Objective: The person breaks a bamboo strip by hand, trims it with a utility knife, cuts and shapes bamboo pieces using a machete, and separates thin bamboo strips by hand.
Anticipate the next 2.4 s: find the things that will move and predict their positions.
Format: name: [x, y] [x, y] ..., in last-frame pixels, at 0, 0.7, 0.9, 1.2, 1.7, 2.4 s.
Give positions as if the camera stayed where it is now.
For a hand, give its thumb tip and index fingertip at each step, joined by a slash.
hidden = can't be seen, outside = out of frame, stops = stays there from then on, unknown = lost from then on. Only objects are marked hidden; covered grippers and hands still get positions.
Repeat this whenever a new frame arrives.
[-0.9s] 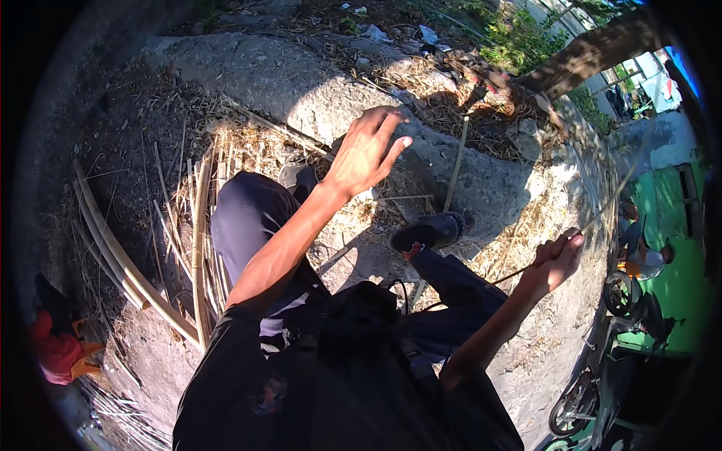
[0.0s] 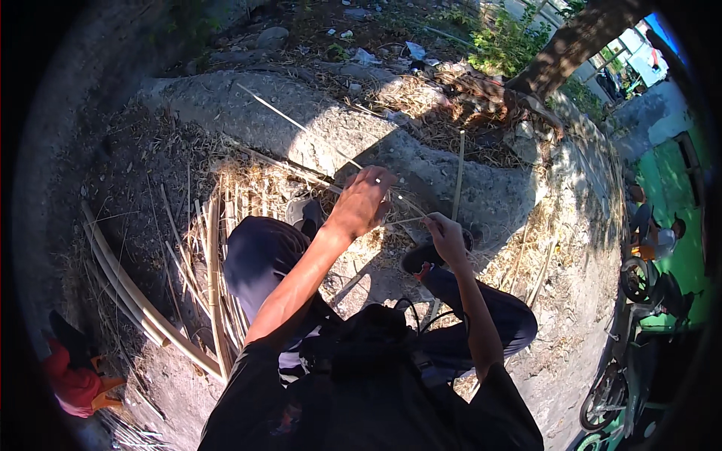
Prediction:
thin bamboo strip: [336, 151] [556, 167] [511, 159] [471, 187] [467, 222] [467, 227]
left hand: [387, 203]/[393, 180] [392, 199]/[399, 183] [389, 199]/[396, 182] [380, 201]/[388, 183] [354, 206]/[363, 192] [368, 214]/[370, 201]
right hand: [429, 219]/[429, 219] [546, 207]/[540, 205] [494, 236]/[492, 235] [454, 253]/[452, 254] [449, 293]/[451, 294] [446, 303]/[452, 299]

